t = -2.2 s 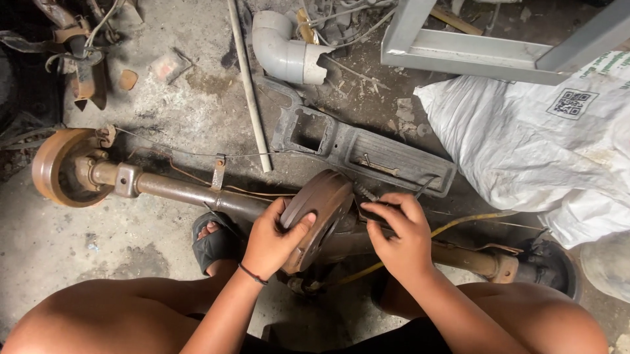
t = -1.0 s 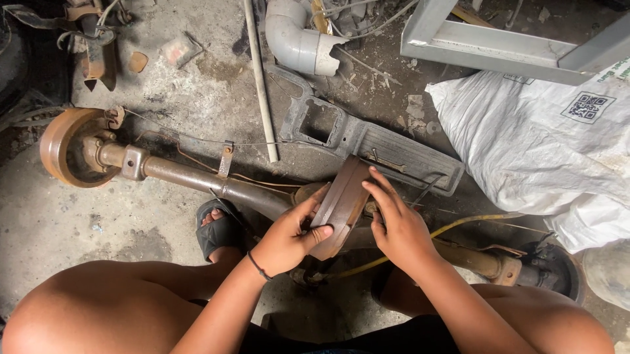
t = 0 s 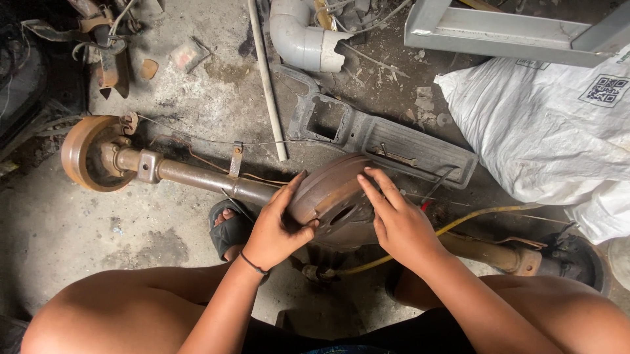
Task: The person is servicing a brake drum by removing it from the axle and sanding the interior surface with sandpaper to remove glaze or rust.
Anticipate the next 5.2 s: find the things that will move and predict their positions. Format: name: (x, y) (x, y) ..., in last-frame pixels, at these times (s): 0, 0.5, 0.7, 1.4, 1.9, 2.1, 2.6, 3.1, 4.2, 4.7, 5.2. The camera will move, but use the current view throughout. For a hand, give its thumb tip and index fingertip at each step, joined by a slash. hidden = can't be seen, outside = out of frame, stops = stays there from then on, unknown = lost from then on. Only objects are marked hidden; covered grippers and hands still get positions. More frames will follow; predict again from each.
rusty brake drum: (332, 195) (328, 196) (329, 196) (328, 195) (327, 198) (329, 201) (339, 203) (336, 203) (326, 205) stops
small dark piece of sandpaper: hidden hidden hidden hidden hidden hidden hidden hidden (388, 185) (349, 185) hidden
left hand: (316, 226)/(303, 172) (307, 235)/(301, 177) (305, 237)/(302, 174) (313, 232)/(302, 172) (312, 235)/(300, 170) (315, 223)/(309, 182) (323, 224)/(322, 188) (316, 219)/(317, 188) (292, 200)/(298, 181) stops
right hand: (380, 214)/(356, 178) (379, 215)/(355, 178) (380, 216)/(355, 178) (379, 215)/(354, 178) (378, 221)/(350, 185) (379, 215)/(355, 178) (385, 213)/(369, 176) (383, 212)/(366, 178) (386, 191)/(388, 166) (349, 193)/(342, 173) (332, 211)/(316, 194)

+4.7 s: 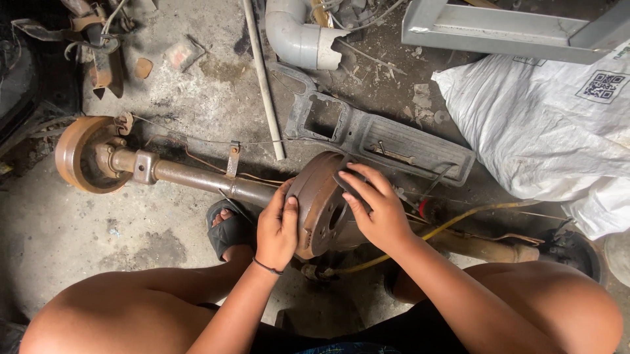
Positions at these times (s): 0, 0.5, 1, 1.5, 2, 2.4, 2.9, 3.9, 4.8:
left hand: (290, 198)/(296, 179) (290, 200)/(297, 181) (290, 205)/(294, 185) (292, 204)/(296, 183) (293, 200)/(299, 179) (292, 204)/(299, 179) (291, 202)/(300, 176) (286, 200)/(296, 200) (297, 206)/(302, 178)
right hand: (347, 192)/(340, 172) (330, 210)/(313, 193) (333, 211)/(317, 194) (334, 210)/(317, 194) (356, 194)/(351, 166) (334, 212)/(325, 190) (349, 197)/(337, 175) (348, 198)/(339, 176) (346, 209)/(338, 189)

